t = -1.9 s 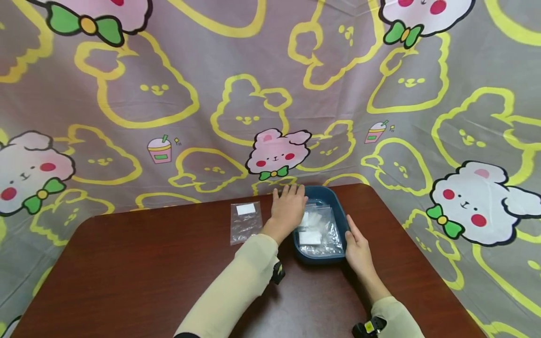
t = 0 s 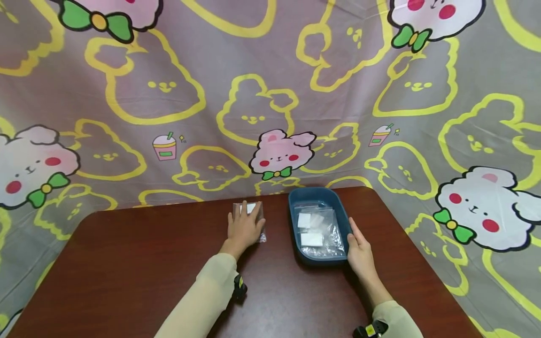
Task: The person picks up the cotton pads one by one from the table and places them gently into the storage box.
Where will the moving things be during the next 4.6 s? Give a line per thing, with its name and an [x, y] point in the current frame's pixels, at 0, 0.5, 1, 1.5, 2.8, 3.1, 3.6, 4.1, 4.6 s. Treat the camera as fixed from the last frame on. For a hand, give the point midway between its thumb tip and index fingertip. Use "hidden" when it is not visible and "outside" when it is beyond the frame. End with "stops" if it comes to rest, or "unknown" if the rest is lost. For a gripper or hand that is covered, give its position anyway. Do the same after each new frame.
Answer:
clear plastic cotton pad packet with white label: [250, 222] [250, 222] [249, 221] [248, 219] [245, 210] [244, 205] [245, 191] [246, 191] [255, 193]

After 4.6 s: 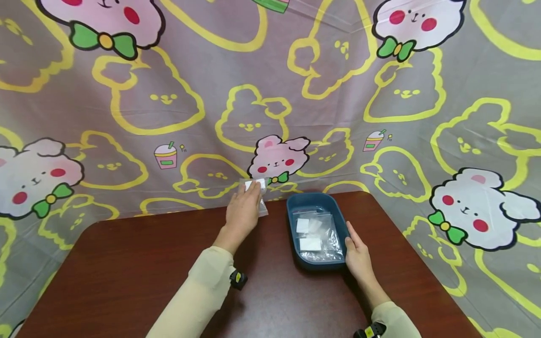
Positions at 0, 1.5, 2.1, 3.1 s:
clear plastic cotton pad packet with white label: [254, 196] [309, 199] [314, 201] [320, 224]
left hand: [260, 189] [316, 195] [324, 199] [319, 205]

